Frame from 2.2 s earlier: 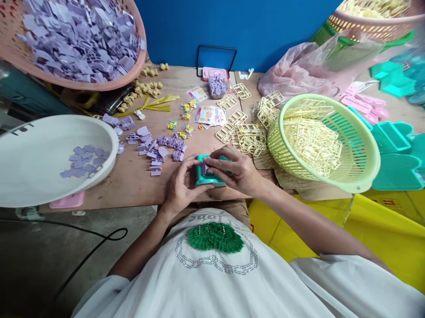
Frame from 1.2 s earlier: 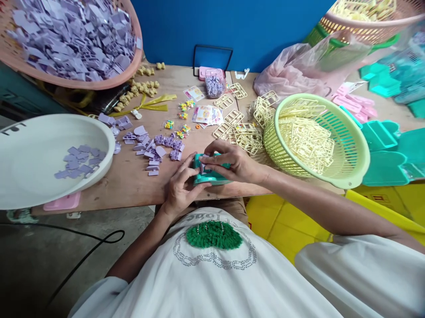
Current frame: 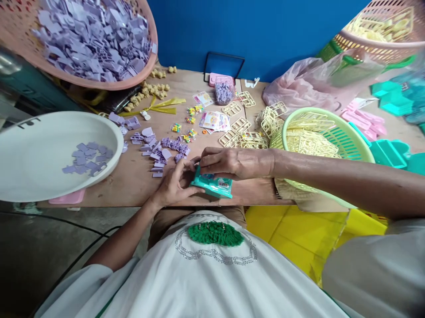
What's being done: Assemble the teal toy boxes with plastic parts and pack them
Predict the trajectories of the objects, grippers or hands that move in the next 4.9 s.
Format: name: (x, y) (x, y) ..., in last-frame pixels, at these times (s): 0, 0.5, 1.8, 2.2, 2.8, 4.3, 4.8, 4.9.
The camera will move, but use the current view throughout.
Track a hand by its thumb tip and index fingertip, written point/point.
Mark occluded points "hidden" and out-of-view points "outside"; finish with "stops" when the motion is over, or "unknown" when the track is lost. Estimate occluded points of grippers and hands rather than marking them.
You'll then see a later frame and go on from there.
purple box-shaped plastic part: hidden hidden (204, 171) (206, 171) (210, 171) (226, 190) (243, 178) (233, 182)
left hand: (205, 191)/(193, 172) (204, 192)/(192, 170) (206, 192)/(195, 169) (206, 194)/(196, 167) (210, 193)/(198, 168) (216, 191)/(221, 187) (210, 191)/(208, 181) (207, 189)/(203, 176)
right hand: (209, 177)/(201, 180) (206, 187)/(193, 181) (210, 174)/(197, 177) (210, 176)/(196, 177) (215, 177)/(207, 167) (223, 197)/(226, 185) (242, 185)/(235, 176) (233, 190)/(231, 178)

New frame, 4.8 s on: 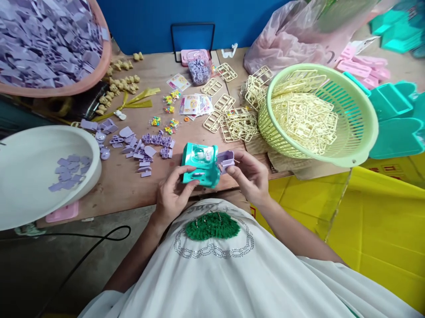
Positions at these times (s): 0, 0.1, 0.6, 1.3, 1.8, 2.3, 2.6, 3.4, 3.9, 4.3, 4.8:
teal toy box: (201, 164) (199, 165) (197, 162) (196, 162) (191, 167) (191, 168) (196, 170) (196, 173) (194, 174) (194, 175) (198, 168)
purple box-shaped plastic part: (226, 161) (216, 167) (205, 158) (193, 165) (184, 170) (182, 166) (183, 168) hidden hidden hidden (189, 165)
left hand: (198, 180)/(195, 171) (195, 179)/(190, 167) (196, 167)/(197, 167) (195, 176)/(189, 157) (192, 176)/(194, 154) (198, 185)/(177, 150) (188, 186)/(183, 151) (184, 189)/(184, 154) (183, 189)/(187, 159) (184, 188)/(187, 152) (187, 189)/(183, 152)
right hand: (224, 169)/(218, 160) (216, 176)/(214, 164) (205, 168)/(206, 158) (192, 173)/(192, 165) (188, 178)/(179, 167) (190, 171)/(180, 164) (188, 171)/(179, 167) (182, 165)/(180, 176) (184, 171)/(185, 182) (191, 168)/(178, 177) (192, 173)/(178, 149)

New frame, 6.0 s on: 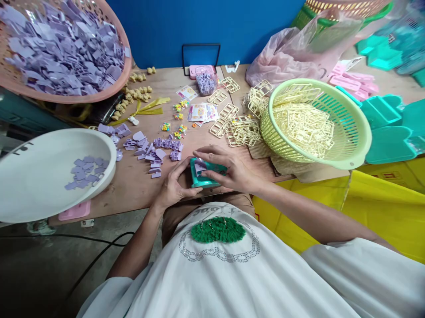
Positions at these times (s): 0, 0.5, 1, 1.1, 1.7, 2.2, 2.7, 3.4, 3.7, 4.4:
teal toy box: (207, 172) (207, 173) (209, 173) (209, 173) (208, 172) (207, 172) (208, 174) (204, 174) (214, 172) (218, 179)
purple box-shaped plastic part: (200, 167) (200, 172) (203, 169) (203, 168) (202, 172) (201, 169) (203, 170) (206, 171) (207, 172) (208, 176)
right hand: (203, 174)/(189, 159) (206, 177)/(191, 166) (207, 175)/(194, 162) (207, 174)/(195, 161) (204, 175)/(194, 168) (205, 172)/(194, 167) (205, 175)/(194, 169) (202, 182)/(192, 175) (215, 172)/(220, 140) (211, 180)/(222, 152)

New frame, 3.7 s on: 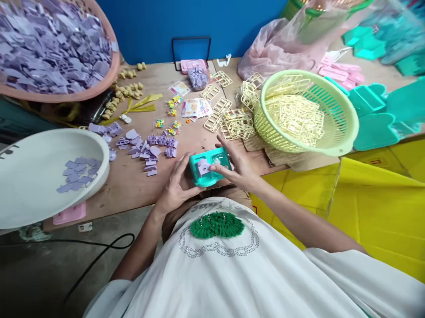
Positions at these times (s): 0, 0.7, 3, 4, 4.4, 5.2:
teal toy box: (211, 167) (215, 173) (211, 160) (200, 172) (200, 172) (210, 161)
purple box-shaped plastic part: (203, 167) (206, 172) (202, 156) hidden hidden (204, 156)
tiny purple plastic piece: hidden hidden hidden (184, 151) (186, 147) (205, 152)
right hand: (211, 167)/(215, 135) (208, 174)/(217, 147) unknown

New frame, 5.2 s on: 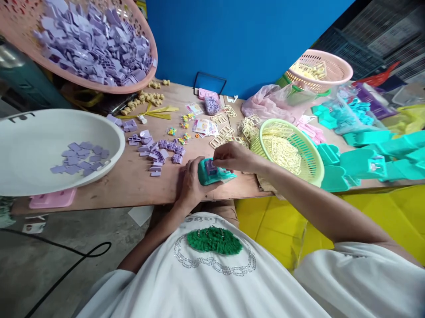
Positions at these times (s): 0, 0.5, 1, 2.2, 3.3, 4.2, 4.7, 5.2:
purple box-shaped plastic part: (211, 167) (211, 167) hidden (210, 179) stops
bunch of pale yellow plastic frames: hidden hidden hidden hidden (213, 137) (264, 142) (221, 124) (222, 128)
left hand: (221, 181)/(205, 157) (222, 180)/(206, 159) (222, 179)/(206, 159) (210, 176)/(204, 154) (216, 135)/(216, 129) (272, 138)/(261, 127) (220, 120)/(217, 112) (222, 126)/(220, 116)
right hand: (214, 163)/(217, 166) (213, 166)/(218, 166) (215, 164)/(218, 166) (224, 177)/(223, 161) (270, 140)/(269, 139) (289, 100)/(277, 95) unknown

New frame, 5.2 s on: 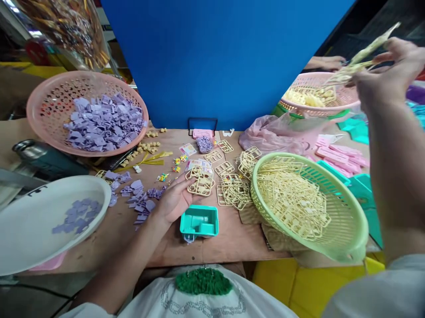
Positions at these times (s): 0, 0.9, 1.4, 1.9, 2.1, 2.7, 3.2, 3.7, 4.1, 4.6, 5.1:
teal toy box: (199, 223) (199, 223) (199, 223) (199, 223) (199, 223) (199, 223) (195, 224) (190, 223) (187, 225) (189, 226) (185, 232)
bunch of pale yellow plastic frames: (201, 179) (179, 197) (172, 207) (180, 206) (186, 207) (194, 208) (192, 223) (186, 220) (184, 225) (187, 224) (185, 227)
pale yellow plastic accessory sprue: hidden (179, 188) (173, 192) (182, 203) (187, 204) (196, 206) (192, 223) (186, 220) (184, 225) (187, 224) (185, 227)
small yellow packet: hidden hidden hidden hidden hidden hidden hidden (182, 153) (184, 200) hidden hidden
printed sticker sheet: hidden hidden hidden hidden hidden hidden hidden hidden (183, 180) (192, 165) (196, 157)
left hand: (197, 179)/(199, 165) (182, 194)/(181, 177) (175, 201)/(177, 181) (170, 202)/(177, 190) (176, 205)/(183, 195) (187, 220)/(192, 197) (189, 233)/(189, 200) (183, 235)/(183, 203) (184, 237)/(181, 203) (185, 237)/(182, 201) (177, 228)/(175, 193)

